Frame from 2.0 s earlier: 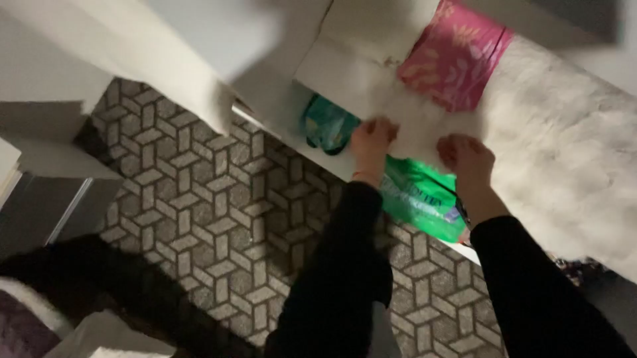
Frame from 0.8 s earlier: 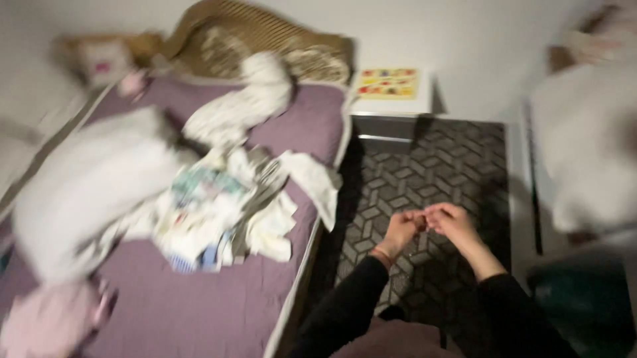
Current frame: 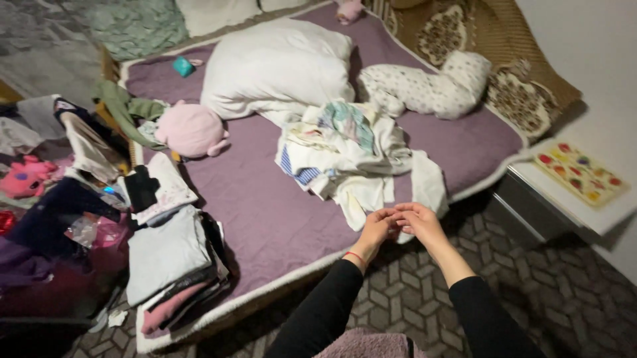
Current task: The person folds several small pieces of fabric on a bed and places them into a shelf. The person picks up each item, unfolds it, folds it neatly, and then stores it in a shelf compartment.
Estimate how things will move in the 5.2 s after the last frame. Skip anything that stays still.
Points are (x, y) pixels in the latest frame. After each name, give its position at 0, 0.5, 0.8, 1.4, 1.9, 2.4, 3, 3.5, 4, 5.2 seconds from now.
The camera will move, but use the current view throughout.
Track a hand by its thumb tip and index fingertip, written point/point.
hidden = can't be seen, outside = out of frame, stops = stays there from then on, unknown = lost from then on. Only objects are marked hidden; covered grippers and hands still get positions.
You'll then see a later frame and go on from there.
pastel leaf-print pillowcase: (348, 124) (348, 124) (348, 124) (348, 124) (339, 119) (339, 88) (318, 99) (269, 116) (272, 146) (296, 125)
left hand: (396, 220)/(401, 213) (357, 180)/(365, 174) (352, 168)/(359, 163) (353, 145)/(356, 147) (348, 144)/(350, 144) (342, 116)/(343, 103) (299, 134)/(297, 127) (273, 110)/(275, 111) (296, 90)/(299, 101) (237, 75)/(237, 90)
right hand: (403, 213)/(397, 207) (369, 165)/(362, 168) (363, 154)/(358, 158) (362, 137)/(362, 141) (354, 140)/(356, 141) (343, 111)/(346, 117) (337, 42)/(343, 51) (284, 96)/(292, 93) (288, 105)/(294, 92) (351, 71)/(345, 67)

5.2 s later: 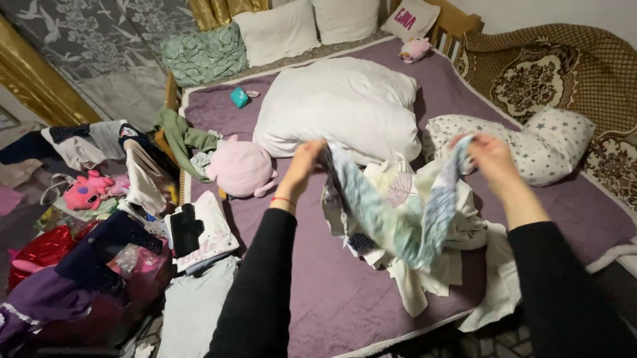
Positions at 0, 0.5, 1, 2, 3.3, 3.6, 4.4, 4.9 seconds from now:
pastel leaf-print pillowcase: (398, 219) (401, 158) (405, 199) (414, 167) (418, 175) (387, 185) (374, 113) (360, 210)
left hand: (322, 137)/(320, 152) (210, 109)/(217, 116) (255, 93)/(258, 92) (347, 202)/(342, 193) (344, 204)/(330, 194) (264, 196)/(265, 189) (205, 78)/(202, 66) (251, 222)/(253, 229)

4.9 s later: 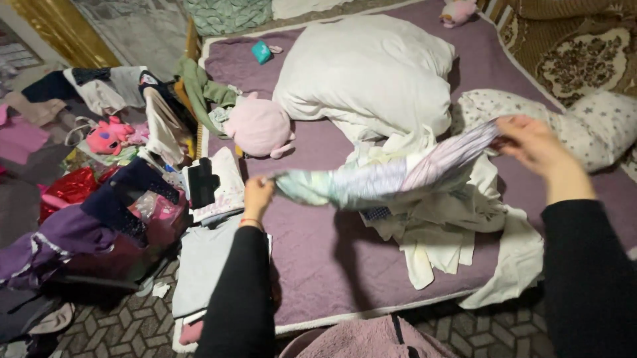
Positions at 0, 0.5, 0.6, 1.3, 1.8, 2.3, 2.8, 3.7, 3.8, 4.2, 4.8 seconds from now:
pastel leaf-print pillowcase: (388, 181) (388, 214) (396, 209) (417, 192) (410, 192) (415, 182) (409, 196) (414, 195) (400, 206) (374, 205) (362, 208)
left hand: (270, 181)/(272, 190) (371, 208)/(373, 202) (396, 213)/(399, 202) (445, 190)/(443, 193) (453, 176)/(448, 185) (448, 179)/(436, 188) (448, 206)/(445, 206) (425, 180)/(417, 179) (417, 174)/(416, 171) (390, 156)/(387, 149) (378, 149)/(379, 138)
right hand: (498, 125)/(497, 123) (411, 208)/(417, 207) (410, 209)/(417, 207) (478, 184)/(477, 188) (463, 197)/(473, 201) (438, 185)/(438, 187) (465, 185)/(457, 192) (498, 124)/(500, 124) (453, 140)/(454, 136) (392, 152)/(392, 144) (379, 149)/(384, 140)

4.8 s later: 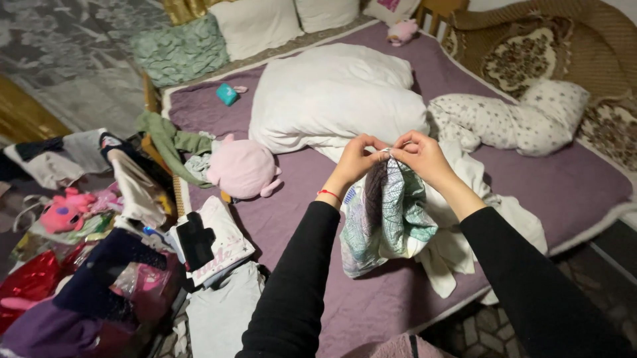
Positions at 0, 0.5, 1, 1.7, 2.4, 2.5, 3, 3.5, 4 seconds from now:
pastel leaf-print pillowcase: (386, 214) (384, 202) (364, 194) (365, 158) (391, 189) (388, 180) (375, 178) (392, 205) (359, 248)
left hand: (389, 154)/(387, 143) (397, 137)/(396, 130) (318, 104)/(318, 98) (278, 103)/(279, 103) (293, 130)/(292, 131) (272, 111)/(273, 115) (288, 138)/(288, 137) (294, 174)/(293, 175) (252, 209)/(251, 212)
right hand: (391, 152)/(394, 144) (396, 153)/(396, 159) (392, 177)/(406, 189) (447, 120)/(454, 123) (467, 97)/(474, 103) (464, 81)/(458, 86) (457, 130)/(463, 114) (460, 157)/(473, 141) (406, 170)/(414, 161)

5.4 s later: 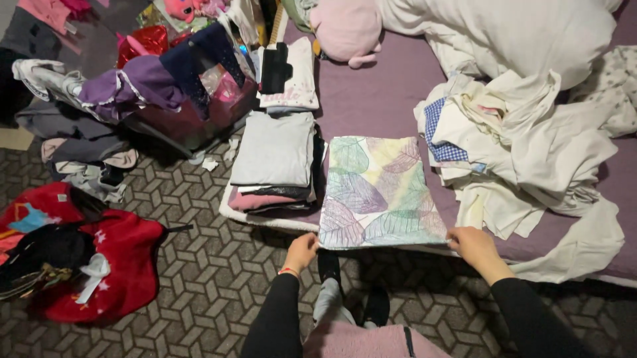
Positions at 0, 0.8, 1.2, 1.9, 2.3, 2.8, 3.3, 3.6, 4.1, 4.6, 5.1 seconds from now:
pastel leaf-print pillowcase: (379, 194) (376, 194) (383, 194) (395, 195) (395, 193) (395, 193) (395, 193) (395, 193) (399, 193) (396, 185) (398, 156)
left hand: (320, 243)/(318, 243) (323, 206)/(322, 208) (327, 171)/(328, 174) (342, 155)/(342, 155) (381, 157)/(381, 145) (381, 166)/(375, 152) (358, 165)/(349, 156) (351, 188)/(342, 194) (348, 206)/(351, 217) (406, 144)/(400, 132) (404, 123)/(404, 124)
right hand: (450, 244)/(447, 238) (441, 210)/(443, 209) (435, 174)/(435, 175) (437, 160)/(436, 157) (392, 152)/(392, 148) (403, 167)/(410, 151) (431, 167)/(444, 156) (441, 192)/(452, 190) (450, 193)/(453, 210) (422, 152)/(422, 149) (427, 162)/(430, 155)

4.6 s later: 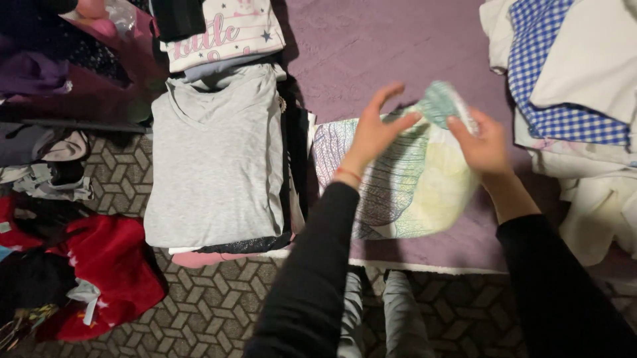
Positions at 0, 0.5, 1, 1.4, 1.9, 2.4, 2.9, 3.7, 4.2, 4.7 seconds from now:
pastel leaf-print pillowcase: (403, 174) (404, 148) outside (387, 77) (390, 167) (386, 167) (387, 144) (390, 137) stops
left hand: (420, 117)/(405, 87) (414, 88)/(413, 87) unknown
right hand: (450, 119)/(449, 110) (464, 160)/(468, 134) outside (477, 128)/(462, 117) (466, 233)/(450, 222) (469, 196)/(464, 184) (442, 115)/(448, 126) (439, 115)/(446, 104) (373, 132)/(375, 107) (425, 114)/(440, 91)

